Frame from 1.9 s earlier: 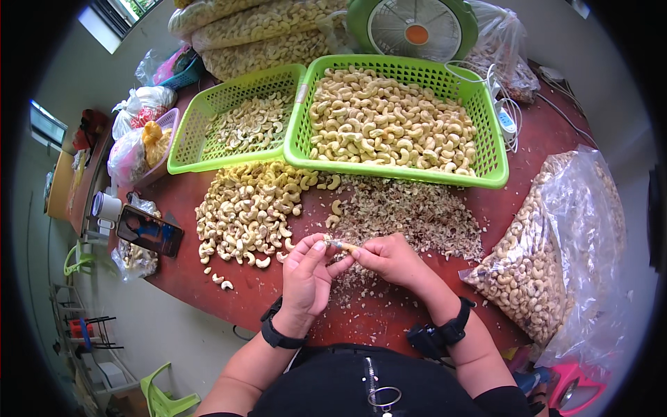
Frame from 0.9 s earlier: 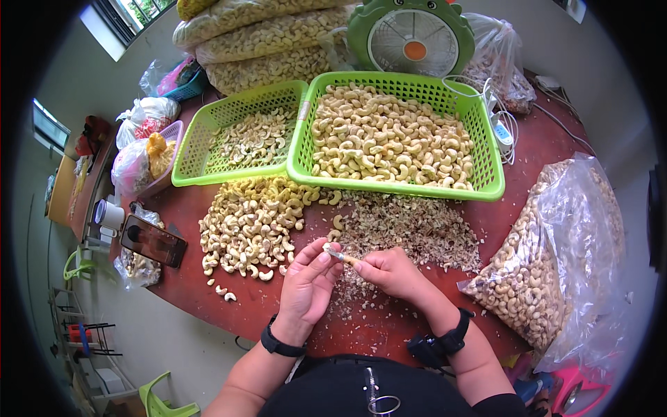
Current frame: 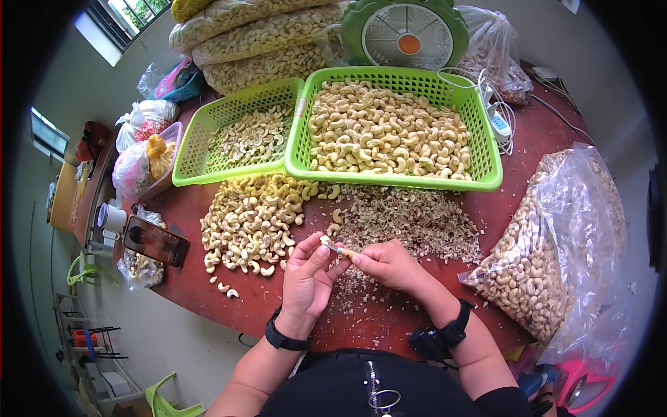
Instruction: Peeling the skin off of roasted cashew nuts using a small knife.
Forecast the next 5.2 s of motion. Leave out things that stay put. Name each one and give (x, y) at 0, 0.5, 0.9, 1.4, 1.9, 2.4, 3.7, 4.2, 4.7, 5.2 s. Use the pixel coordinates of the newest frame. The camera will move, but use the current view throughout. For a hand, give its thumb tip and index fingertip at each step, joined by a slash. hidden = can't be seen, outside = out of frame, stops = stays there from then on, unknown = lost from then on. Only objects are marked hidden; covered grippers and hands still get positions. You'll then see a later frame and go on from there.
small knife with wooden handle: (345, 252) (348, 250) (345, 251) (346, 252) (348, 250) (345, 252) (356, 239) (350, 246) (346, 249) (343, 254)
right hand: (353, 260)/(368, 272) (354, 257)/(367, 270) (353, 258)/(366, 270) (353, 260)/(363, 270) (353, 258)/(363, 270) (352, 259)/(360, 270) (363, 245)/(379, 261) (358, 254)/(374, 267) (355, 257)/(371, 268) (352, 263)/(363, 271)

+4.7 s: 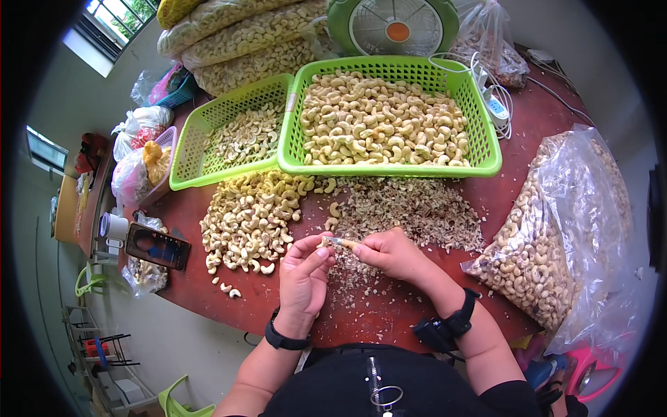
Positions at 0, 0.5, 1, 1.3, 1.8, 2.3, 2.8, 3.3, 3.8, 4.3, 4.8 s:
small knife with wooden handle: (345, 243) (342, 249) (345, 244) (345, 246) (343, 246) (344, 245) (344, 246) (382, 206) (375, 215) (354, 236) (353, 241)
cashew nut: (325, 243) (320, 244) (325, 240) (327, 239) (323, 239) (327, 238) (329, 241) (285, 108) hidden hidden hidden
left hand: (322, 251)/(318, 239) (322, 249)/(311, 234) (318, 246)/(317, 237) (319, 247)/(321, 236) (315, 243)/(322, 237) (319, 246)/(321, 235) (322, 247)/(324, 236) (271, 155)/(258, 137) (308, 229)/(303, 223) (326, 243)/(329, 221) (331, 242)/(333, 217)
right hand: (354, 251)/(371, 261) (351, 256)/(364, 264) (354, 252)/(367, 261) (354, 253)/(365, 263) (353, 254)/(366, 264) (354, 253)/(367, 264) (353, 254)/(367, 264) (390, 215)/(402, 228) (384, 225)/(396, 234) (364, 245)/(378, 254) (361, 248)/(375, 259)

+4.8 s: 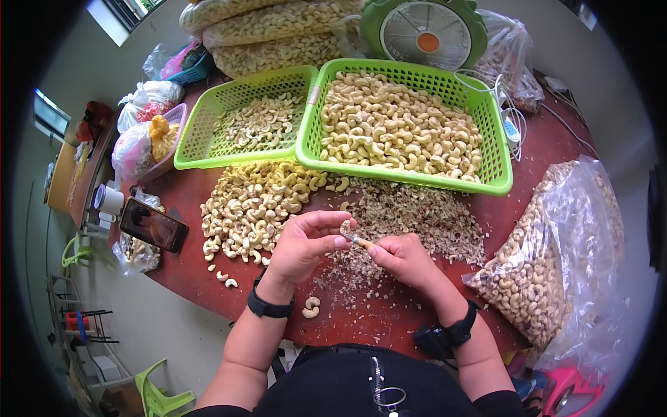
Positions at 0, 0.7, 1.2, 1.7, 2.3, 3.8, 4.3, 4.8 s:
left hand: (342, 241)/(346, 216) (350, 238)/(346, 218) (345, 239)/(342, 220) (345, 244)/(345, 225) (343, 246)/(342, 230) (338, 238)/(340, 220) (340, 241)/(338, 233) (344, 238)/(342, 228)

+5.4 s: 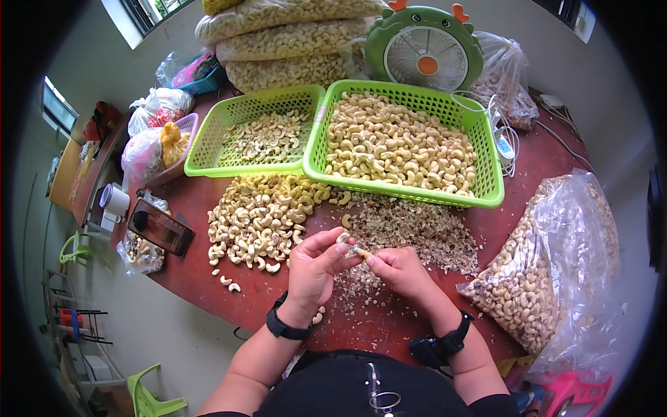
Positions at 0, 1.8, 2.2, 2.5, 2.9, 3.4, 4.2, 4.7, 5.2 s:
left hand: (342, 245)/(341, 230) (341, 252)/(338, 245) (343, 249)/(341, 240) (343, 248)/(340, 241) (342, 246)/(339, 238) (340, 248)/(338, 243) (339, 247)/(337, 243) (341, 248)/(340, 235) (339, 244)/(339, 233)

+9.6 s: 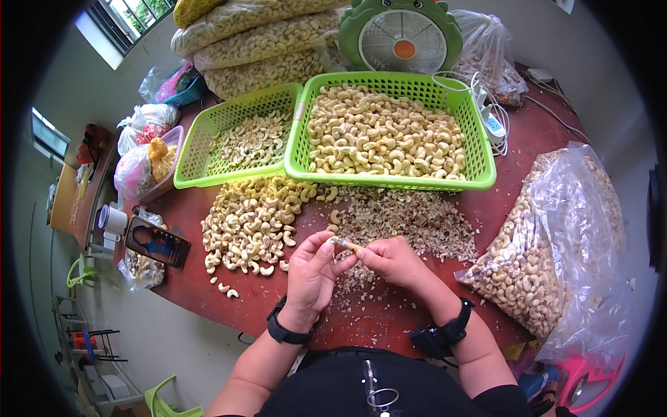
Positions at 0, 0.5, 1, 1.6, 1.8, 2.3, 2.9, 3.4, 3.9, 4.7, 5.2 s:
left hand: (329, 245)/(331, 236) (328, 245)/(330, 236) (324, 243)/(325, 236) (323, 244)/(326, 232) (325, 245)/(325, 239) (328, 243)/(325, 238) (327, 244)/(324, 241) (328, 249)/(325, 244) (321, 241)/(326, 234) (329, 250)/(323, 246) (315, 245)/(317, 235)

